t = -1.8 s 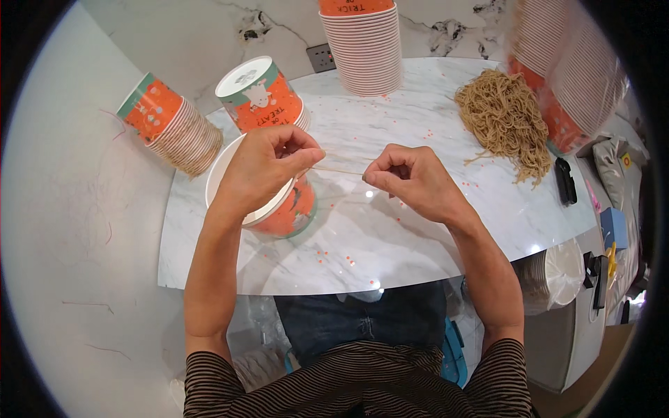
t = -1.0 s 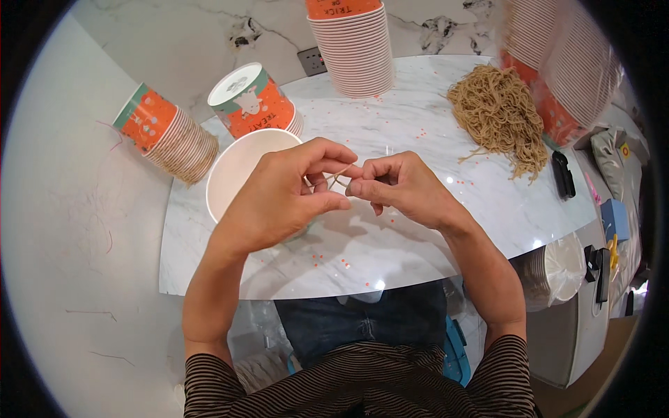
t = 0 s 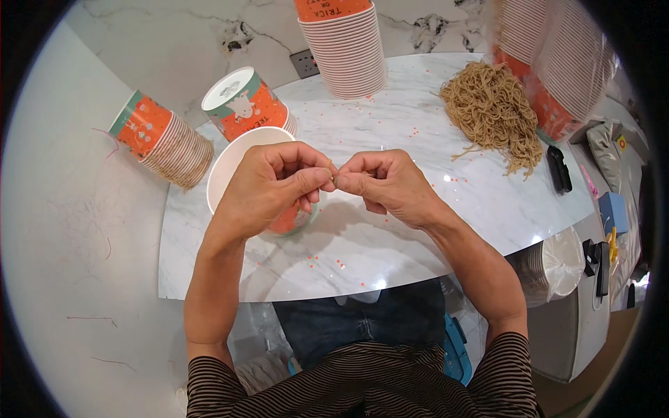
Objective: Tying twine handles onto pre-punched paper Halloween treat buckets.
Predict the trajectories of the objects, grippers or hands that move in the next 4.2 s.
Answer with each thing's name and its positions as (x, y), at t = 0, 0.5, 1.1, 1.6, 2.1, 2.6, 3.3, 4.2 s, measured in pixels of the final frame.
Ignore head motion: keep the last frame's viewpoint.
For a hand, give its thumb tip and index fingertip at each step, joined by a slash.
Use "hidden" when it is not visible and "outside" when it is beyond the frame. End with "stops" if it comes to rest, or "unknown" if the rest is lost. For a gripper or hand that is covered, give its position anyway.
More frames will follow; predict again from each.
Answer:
piece of tan twine: (334, 173) (332, 178) (333, 178) (332, 173) (333, 176) (331, 170) (334, 165) (355, 160)
left hand: (324, 170)/(327, 174) (317, 172)/(319, 172) (322, 173)/(324, 183) (321, 162)/(321, 175) (322, 165)/(322, 168) (307, 156)/(305, 148) (292, 159)/(291, 151) (335, 168)/(336, 164)
right hand: (337, 181)/(335, 190) (340, 185)/(339, 182) (339, 181)/(341, 177) (344, 185)/(336, 178) (344, 182)/(344, 185) (350, 175)/(350, 179) (362, 163)/(362, 171) (369, 157)/(367, 166)

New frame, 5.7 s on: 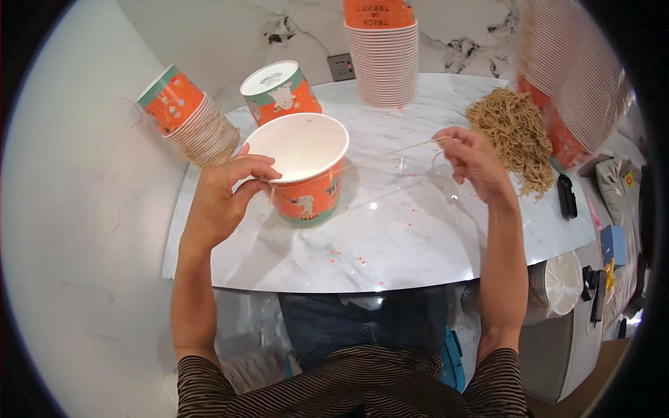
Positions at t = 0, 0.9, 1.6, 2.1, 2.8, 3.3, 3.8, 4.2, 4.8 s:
orange Halloween paper bucket: (299, 168) (298, 154) (295, 147) (309, 146) (319, 148) stops
piece of tan twine: (395, 153) (392, 147) (317, 143) (343, 108) (395, 134) (402, 126) (404, 128) (389, 118) (372, 131)
left hand: (259, 181)/(271, 172) (303, 181)/(306, 169) (363, 249)/(376, 236) (331, 173)/(339, 149) (384, 152)/(368, 126) (399, 135)/(376, 115) (396, 140)/(376, 121) (381, 126)/(369, 117) (375, 141)/(370, 131)
right hand: (440, 141)/(436, 146) (468, 163)/(432, 125) (358, 95)/(340, 102) (370, 54)/(361, 62) (407, 115)/(390, 119) (413, 106)/(392, 110) (416, 104)/(396, 108) (416, 104)/(402, 110) (396, 136)/(389, 142)

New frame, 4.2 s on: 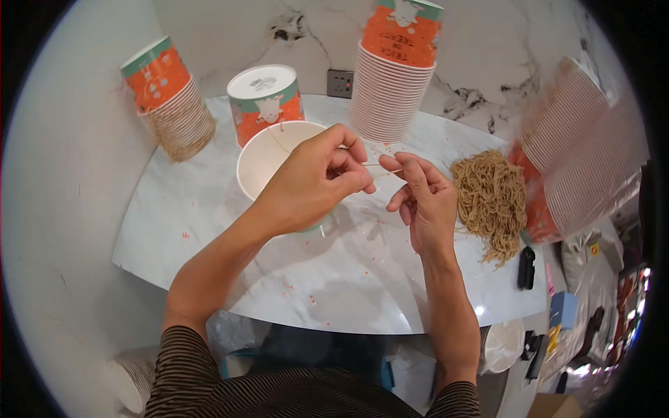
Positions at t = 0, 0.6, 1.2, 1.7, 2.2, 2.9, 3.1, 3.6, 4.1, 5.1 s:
orange Halloween paper bucket: (290, 175) (290, 175) (290, 175) (290, 175) (290, 168) (292, 176) (292, 176) (295, 178) (299, 179) (287, 191)
piece of tan twine: (376, 167) (354, 173) (355, 199) (343, 204) (339, 151) (335, 160) (337, 160) (340, 162) (342, 166) (335, 161)
left hand: (366, 176)/(356, 162) (355, 190)/(353, 177) (354, 200)/(351, 185) (337, 197)/(335, 179) (286, 206)/(288, 190) (299, 215)/(305, 191) (299, 215)/(305, 191) (302, 218)/(308, 193) (308, 224)/(314, 195) (307, 215)/(314, 210)
right hand: (408, 159)/(392, 157) (377, 183)/(368, 184) (358, 208)/(351, 184) (359, 205)/(352, 201) (398, 177)/(396, 174) (332, 226)/(335, 226) stops

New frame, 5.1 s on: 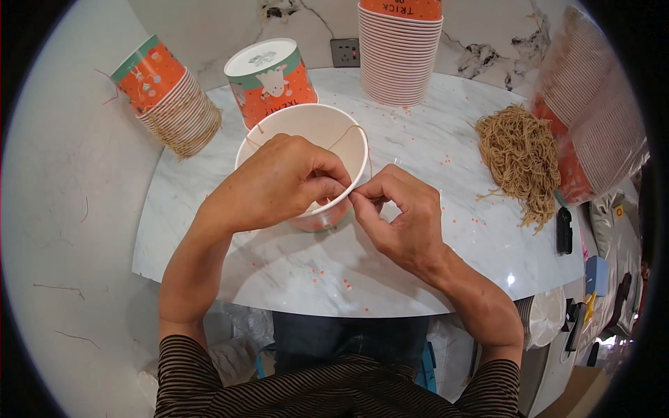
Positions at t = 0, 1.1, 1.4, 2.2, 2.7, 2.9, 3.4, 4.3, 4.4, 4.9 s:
orange Halloween paper bucket: (305, 167) (302, 165) (312, 162) (310, 167) (314, 165) (314, 165) (315, 162) (329, 167) stops
piece of tan twine: (355, 126) (353, 148) (364, 140) (360, 150) (366, 163) (366, 164) (358, 157) (362, 161) stops
left hand: (331, 190)/(338, 184) (350, 176)/(344, 177) (353, 185)/(348, 186) (345, 166)/(345, 164) (346, 202)/(352, 159) (348, 203)/(355, 160) (346, 196)/(355, 173) (352, 182)/(354, 171) (348, 184)/(351, 176) (350, 188)/(350, 183)
right hand: (360, 200)/(363, 198) (378, 194)/(375, 183) (396, 188)/(382, 183) (368, 191)/(367, 182) (371, 200)/(371, 196) (369, 203)/(369, 198) (370, 200)/(372, 197) (364, 194)/(360, 184) (364, 195)/(360, 185) (364, 196)/(364, 192)

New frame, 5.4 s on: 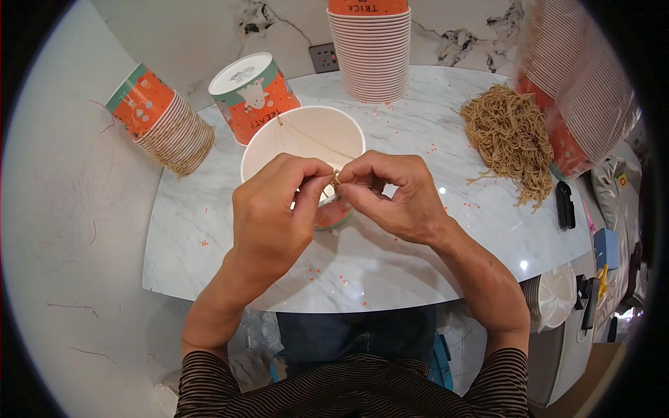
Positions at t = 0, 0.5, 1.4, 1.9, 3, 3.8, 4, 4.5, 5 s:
orange Halloween paper bucket: (304, 167) (304, 167) (301, 171) (302, 167) (304, 167) (326, 167) (333, 156) (319, 154) (317, 155)
piece of tan twine: (337, 160) (340, 157) (338, 163) (335, 159) (350, 149) (371, 171) (373, 167) (379, 140) (377, 135)
left hand: (319, 177)/(320, 169) (320, 177)/(320, 170) (328, 181)/(325, 186) (329, 171)/(324, 177) (330, 181)/(336, 172) (344, 195)/(344, 191) (330, 204)/(334, 197) (318, 194)/(328, 185) (324, 197)/(341, 182)
right hand: (345, 190)/(343, 183) (347, 188)/(348, 185) (349, 185)/(352, 178) (352, 187)/(348, 178) (374, 160)/(373, 162) (385, 162)/(388, 153) (390, 154)/(396, 149) (374, 199)/(379, 192) (365, 212)/(362, 203)

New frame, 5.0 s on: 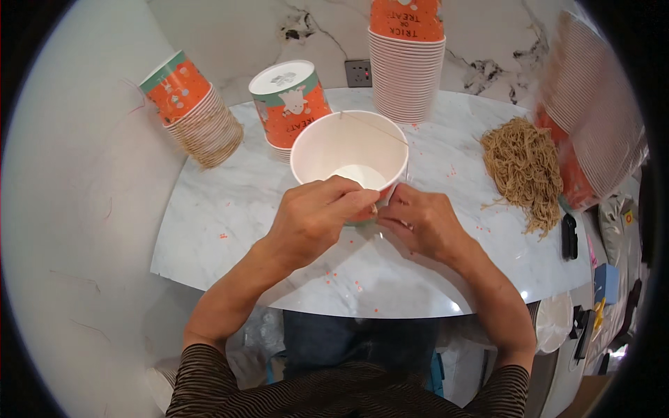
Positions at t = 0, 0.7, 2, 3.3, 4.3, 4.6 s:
orange Halloween paper bucket: (349, 166) (323, 200) (165, 72) (173, 87) stops
piece of tan twine: (406, 155) (335, 168) (179, 78) (190, 117) stops
left hand: (352, 205)/(372, 194) (276, 164)/(283, 159) (297, 190)/(288, 178) (292, 189)/(288, 182) (300, 176)/(302, 154) (301, 167)/(301, 151)
right hand: (386, 225)/(385, 216) (388, 256)/(392, 200) (186, 21)/(183, 27) (244, 74)/(251, 64) (286, 90)/(286, 90) (284, 68)/(287, 66)

